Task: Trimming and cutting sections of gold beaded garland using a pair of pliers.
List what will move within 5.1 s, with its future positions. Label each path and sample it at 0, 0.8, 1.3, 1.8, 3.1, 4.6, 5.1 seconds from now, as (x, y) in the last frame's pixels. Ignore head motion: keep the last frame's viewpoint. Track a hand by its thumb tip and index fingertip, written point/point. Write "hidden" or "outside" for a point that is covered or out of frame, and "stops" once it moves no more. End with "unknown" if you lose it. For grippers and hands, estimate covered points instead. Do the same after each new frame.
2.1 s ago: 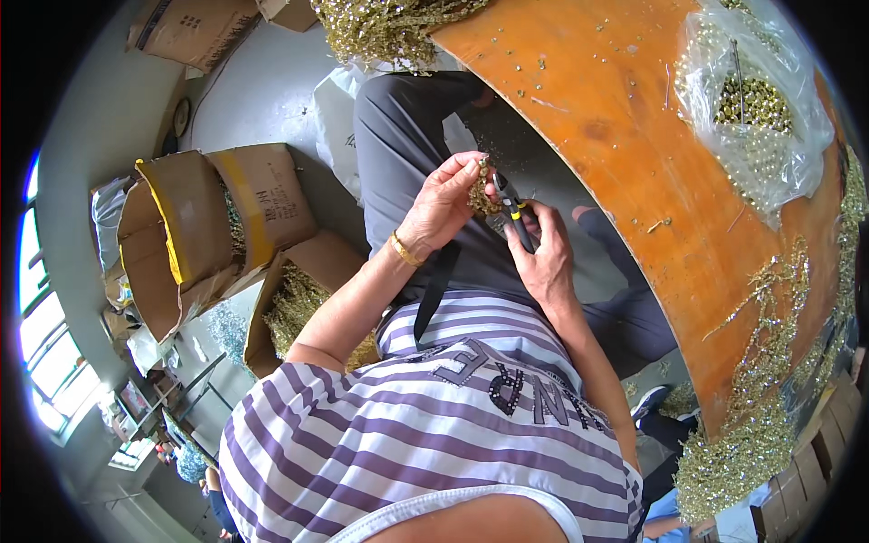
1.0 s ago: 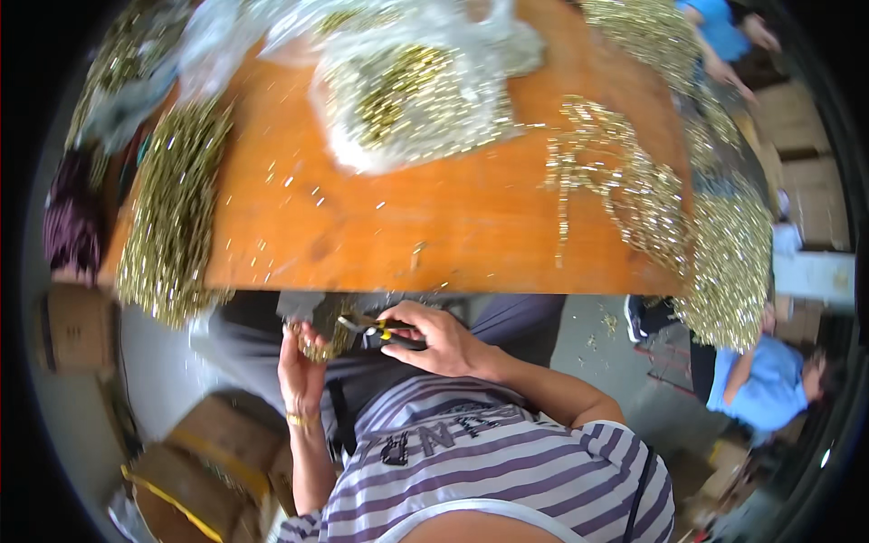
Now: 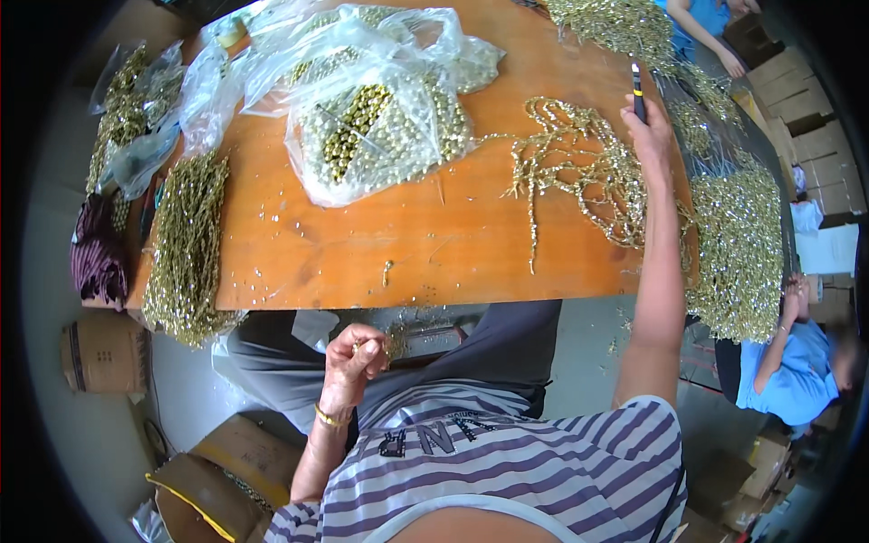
black and yellow pliers: (638, 92) (602, 113) (495, 230) (550, 196) (398, 287) (395, 276) (380, 307)
gold beaded garland bunch: (383, 348) (397, 340) (468, 283) (384, 310) (382, 314) (365, 323) (353, 332)
left hand: (372, 344)/(378, 342) (412, 326)/(413, 303) (463, 295)/(473, 280) (360, 305)/(374, 295) (375, 312)/(372, 299) (344, 313)/(348, 306) (332, 309)/(339, 291)
right hand: (623, 111)/(627, 99) (586, 137)/(583, 128) (498, 247)/(482, 249) (525, 223)/(521, 205) (393, 313)/(393, 283) (375, 305)/(380, 299) (389, 320)/(386, 286)

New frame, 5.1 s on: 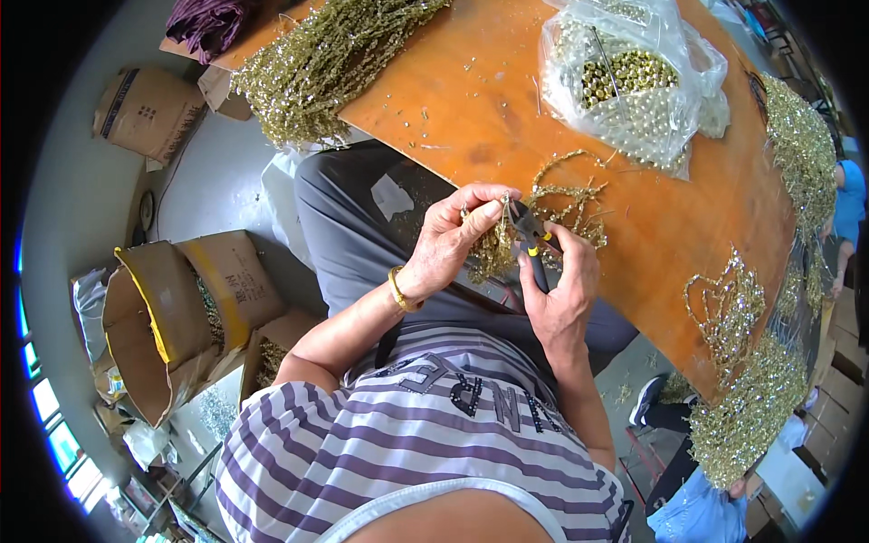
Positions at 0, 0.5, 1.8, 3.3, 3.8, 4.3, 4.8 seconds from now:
black and yellow pliers: (532, 239) (533, 237) (454, 250) (432, 249) (436, 247) (480, 252) (491, 265)
gold beaded garland bunch: (497, 244) (497, 243) (424, 259) (399, 248) (403, 242) (310, 219) (340, 38)
left hand: (495, 209)/(511, 196) (493, 210)/(509, 198) (411, 237)/(419, 217) (394, 236)/(402, 219) (400, 231)/(406, 213) (209, 170)/(233, 141) outside
right hand: (528, 255)/(556, 227) (534, 252)/(558, 223) (471, 270)/(472, 244) (441, 258)/(442, 234) (437, 251)/(440, 236) (466, 262)/(465, 254) (490, 278)/(498, 262)

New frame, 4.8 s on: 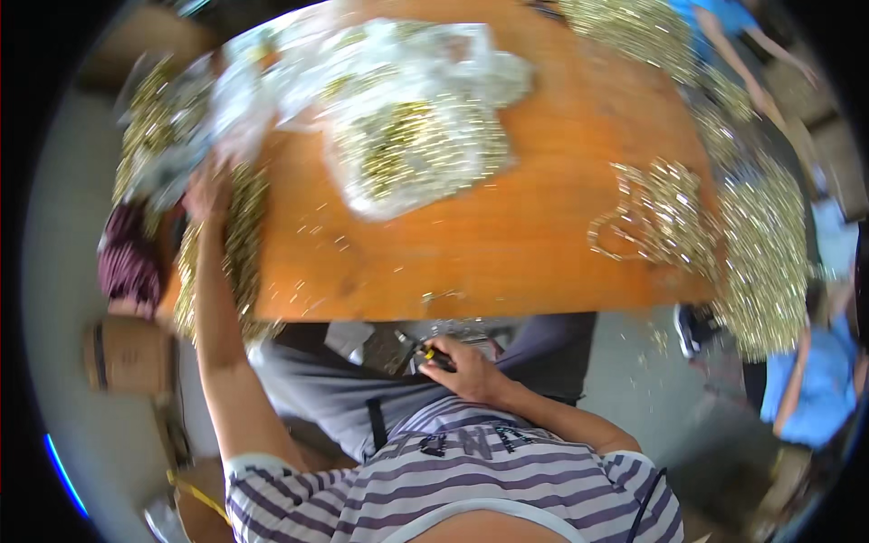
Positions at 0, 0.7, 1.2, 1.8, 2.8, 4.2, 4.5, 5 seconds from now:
black and yellow pliers: (429, 354) (626, 174) (548, 229) (602, 144) (573, 277) (428, 344) (419, 352) (411, 348)
gold beaded garland bunch: (665, 217) (681, 232) (616, 228) (603, 240) (529, 290) (517, 294) (519, 291) (536, 289)
left hand: (227, 159)/(225, 146) (423, 261)/(426, 225) (527, 241)/(534, 221) (559, 369)/(567, 353) (389, 312)/(400, 296) (386, 343)/(385, 332) (379, 357)/(377, 347) (374, 352)/(375, 343)
right hand: (433, 365)/(435, 347) (629, 185)/(639, 174) (536, 253)/(538, 242) (606, 160)/(622, 151) (561, 277)/(571, 254) (436, 354)/(429, 326) (437, 358)/(422, 336) (415, 354)/(416, 340)

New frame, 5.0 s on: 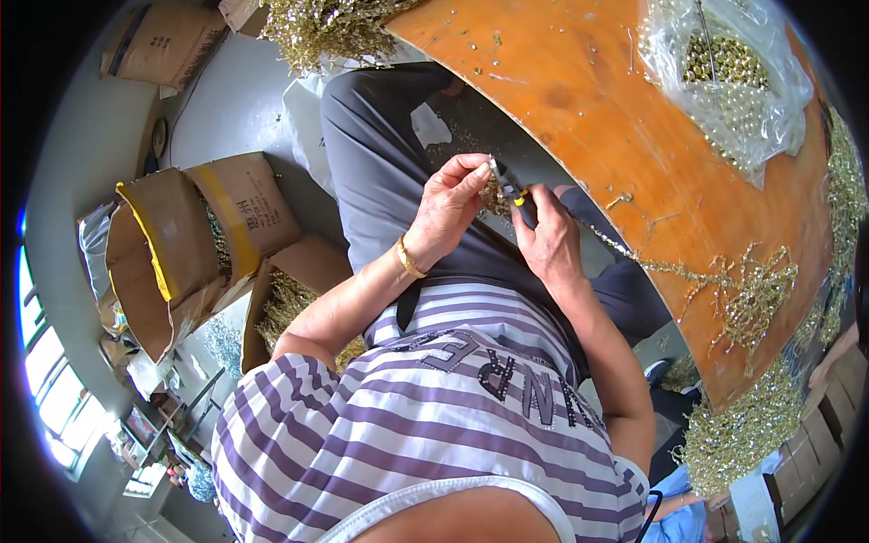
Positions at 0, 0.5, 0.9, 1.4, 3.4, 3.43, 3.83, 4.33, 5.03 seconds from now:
black and yellow pliers: (517, 197) (545, 194) (718, 278) (792, 276) (589, 231) (584, 225) (567, 207) (558, 223) (547, 212)
gold beaded garland bunch: (693, 277) (706, 281) (761, 306) (765, 306) (667, 263) (667, 264) (661, 261) (665, 264) (660, 269)
left hand: (482, 169)/(489, 160) (495, 161)/(511, 159) (517, 171)/(528, 177) (644, 233)/(646, 239) (529, 163)/(548, 155) (531, 164)/(550, 155) (521, 164)/(537, 155) (523, 172)/(540, 161) (504, 174)/(516, 162)
right hand: (516, 206)/(530, 194) (529, 204)/(547, 193) (703, 279)/(715, 275) (784, 265)/(784, 280) (605, 253)/(628, 231) (591, 245)/(614, 223) (560, 226)/(589, 200) (544, 243)/(561, 217) (548, 224)/(565, 200)

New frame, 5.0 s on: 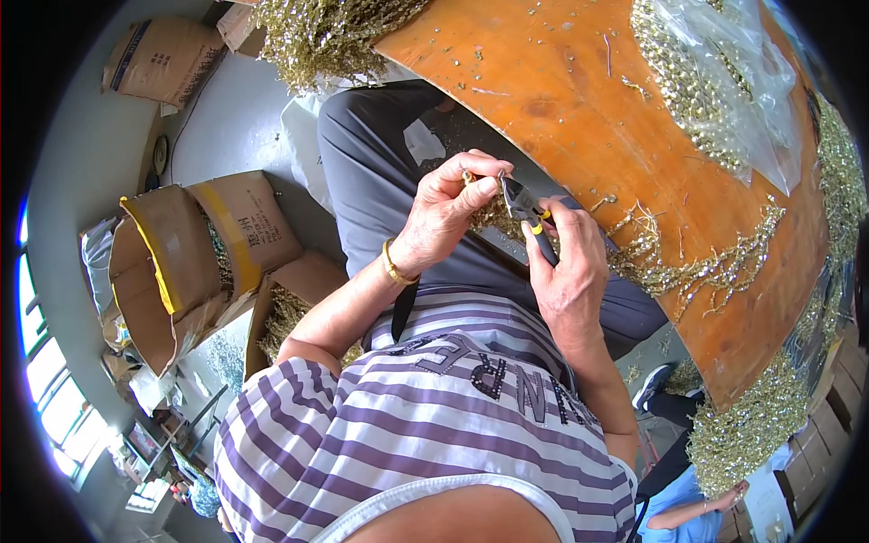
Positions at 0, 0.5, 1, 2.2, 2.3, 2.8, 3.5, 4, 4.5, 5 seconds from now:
black and yellow pliers: (532, 219) (481, 200) (510, 197) (762, 217) (755, 206) (757, 271) (692, 274) (747, 318) (735, 321) (551, 331)
gold beaded garland bunch: (645, 265) (607, 255) (615, 262) (676, 255) (676, 259) (674, 251) (638, 247) (661, 259) (653, 237) (514, 255)
left hand: (488, 183)/(500, 172) (450, 174)/(457, 164) (446, 164)/(458, 155) (505, 205)/(566, 234) (518, 210)/(561, 251) (622, 186)/(622, 205) (671, 216)/(667, 216) (682, 227)/(683, 210) (674, 181)/(674, 175) (505, 208)/(515, 184)
right hand: (534, 230)/(549, 205) (481, 211)/(492, 197) (498, 205)/(513, 197) (751, 209)/(755, 225) (744, 205)/(751, 218) (726, 260)/(740, 250) (669, 266)/(682, 255) (733, 307)/(742, 291) (725, 332)/(720, 300) (542, 349)/(557, 318)

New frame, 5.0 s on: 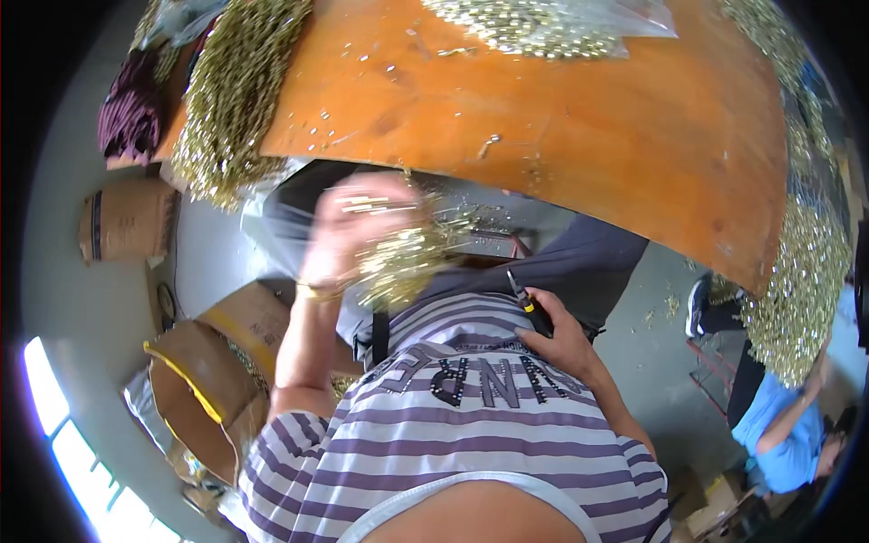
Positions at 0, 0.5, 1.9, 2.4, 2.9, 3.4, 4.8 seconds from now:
black and yellow pliers: (528, 304) (469, 223) (408, 223) (427, 214) (423, 219) (538, 211) (634, 126)
gold beaded garland bunch: (405, 255) (425, 227) (401, 237) (394, 229) (385, 227) (159, 187) hidden
large bundle of gold garlands: (238, 95) (238, 95) (238, 95) (238, 95) (238, 95) (238, 95) (257, 116)
left hand: (372, 224)/(377, 200) (429, 201)/(432, 189) (387, 210)/(388, 206) (395, 212)/(388, 207) (381, 203)/(378, 203) (119, 81)/(133, 59) (311, 26)/(258, 36)
right hand: (526, 324)/(528, 290) (495, 240)/(498, 198) (426, 234)/(427, 217) (444, 228)/(450, 206) (444, 234)/(450, 216) (542, 228)/(546, 181) outside/(302, 9)

